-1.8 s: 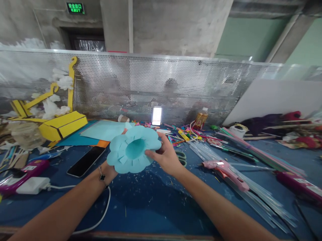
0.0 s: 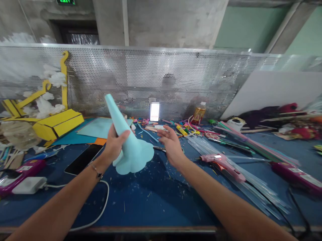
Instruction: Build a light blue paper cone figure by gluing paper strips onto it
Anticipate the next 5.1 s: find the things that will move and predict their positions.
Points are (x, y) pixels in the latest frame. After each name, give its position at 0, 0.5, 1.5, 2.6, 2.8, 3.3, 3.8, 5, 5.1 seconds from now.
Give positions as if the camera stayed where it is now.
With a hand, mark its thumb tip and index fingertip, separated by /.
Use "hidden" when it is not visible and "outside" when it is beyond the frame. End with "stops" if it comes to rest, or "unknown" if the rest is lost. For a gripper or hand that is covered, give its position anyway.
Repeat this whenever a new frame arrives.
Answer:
light blue paper cone with scalloped base: (127, 141) (135, 148) (131, 152) (129, 134) (123, 127) (120, 130) stops
light blue paper sheet: (98, 128) (98, 128) (98, 127) (139, 104) (155, 95) (150, 215) hidden (143, 173) (144, 173)
left hand: (133, 130)/(128, 124) (143, 145)/(140, 141) (134, 156)/(143, 141) (132, 134)/(128, 123) (127, 128)/(119, 118) (126, 121)/(123, 108) (144, 218)/(150, 216) (150, 200)/(148, 176) (151, 200)/(148, 176)
right hand: (159, 140)/(162, 127) (155, 141)/(155, 134) (126, 132)/(123, 130) unknown

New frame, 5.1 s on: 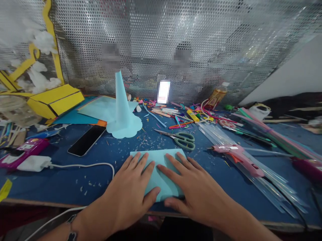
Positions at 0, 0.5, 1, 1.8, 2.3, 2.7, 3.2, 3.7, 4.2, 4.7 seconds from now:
light blue paper sheet: (157, 174) (157, 174) (159, 166) (163, 171) (164, 178) (163, 182) (161, 171) (161, 173) (168, 113) (160, 122)
left hand: (158, 188)/(156, 163) (158, 188)/(155, 163) (149, 185)/(155, 164) (151, 194)/(164, 186) (147, 219)/(162, 210) (120, 224)/(135, 212) (157, 211)/(159, 204) (151, 216)/(162, 209) (162, 121)/(165, 119) (157, 128)/(160, 126)
right hand: (165, 203)/(158, 166) (163, 200)/(157, 165) (154, 189)/(153, 166) (175, 207)/(165, 200) (172, 217)/(165, 213) (209, 208)/(198, 210) (177, 204)/(174, 191) (179, 205)/(173, 200) (175, 119)/(171, 122) (166, 128)/(163, 130)

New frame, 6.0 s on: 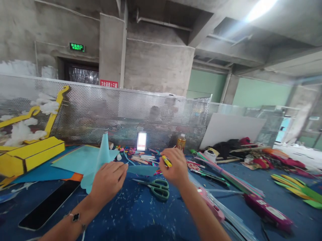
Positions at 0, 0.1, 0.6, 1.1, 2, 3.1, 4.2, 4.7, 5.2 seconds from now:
light blue paper sheet: (141, 170) (138, 168) (135, 169) (136, 167) (145, 158) (128, 167) (135, 163) (141, 160) (149, 164)
left hand: (125, 167)/(128, 166) (128, 170)/(131, 169) (129, 173)/(132, 174) (127, 169)/(129, 172) (132, 171)/(132, 163) (128, 169)/(129, 166) (126, 168)/(125, 165) (128, 170)/(127, 163) (120, 168)/(115, 151)
right hand: (162, 157)/(160, 156) (144, 168)/(142, 162) (138, 172)/(136, 172) (146, 165)/(142, 166) (159, 152)/(158, 153) (131, 193)/(138, 154) (156, 163)/(153, 156) (153, 159)/(152, 158) (159, 158)/(158, 153)

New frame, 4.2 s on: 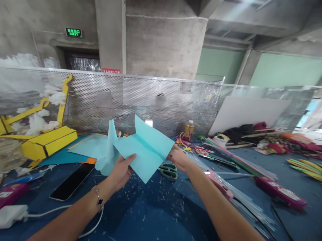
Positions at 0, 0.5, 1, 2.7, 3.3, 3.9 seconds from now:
light blue paper sheet: (144, 149) (150, 146) (158, 149) (150, 150) (155, 142) (150, 136)
left hand: (136, 153)/(134, 151) (138, 155)/(137, 149) (130, 152)/(124, 138) (134, 151)/(133, 153) (135, 151)/(134, 154) (135, 149)/(128, 154)
right hand: (165, 148)/(162, 142) (162, 144)/(160, 144) (169, 143)/(166, 139) (165, 149)/(166, 152) unknown

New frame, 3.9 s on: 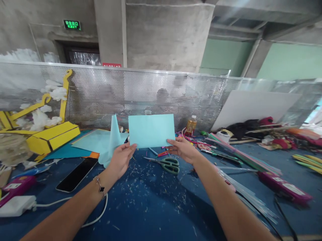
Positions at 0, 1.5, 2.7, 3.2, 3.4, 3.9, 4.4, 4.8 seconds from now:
light blue paper sheet: (152, 131) (147, 154) (153, 146) (148, 151) (149, 152) (150, 151) (163, 138) (153, 147)
left hand: (137, 144)/(131, 149) (144, 157)/(148, 158) (144, 149)/(146, 148) (145, 152)/(145, 156) (145, 153)/(145, 156) (145, 153)/(146, 156) (135, 147)/(138, 149) (140, 146)/(140, 139)
right hand: (166, 141)/(166, 141) (151, 158)/(149, 158) (165, 142)/(163, 138) (152, 151)/(152, 155) (152, 152)/(153, 156) (154, 150)/(154, 154) (176, 134)/(175, 136) (164, 141)/(162, 143)

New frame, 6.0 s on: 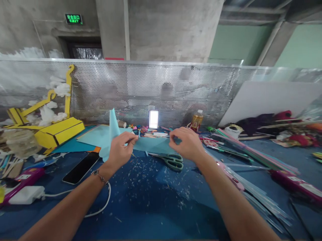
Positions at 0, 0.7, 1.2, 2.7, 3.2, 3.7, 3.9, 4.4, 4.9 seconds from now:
light blue paper sheet: (153, 145) (147, 143) (151, 140) (152, 145) (158, 150) (167, 156) (166, 184) (158, 197) (154, 200)
left hand: (137, 138)/(139, 139) (138, 140)/(140, 140) (138, 142)/(142, 142) (148, 146)/(146, 152) unknown
right hand: (172, 139)/(171, 140) (156, 140)/(153, 139) (163, 138)/(158, 140) (163, 142)/(162, 124) unknown

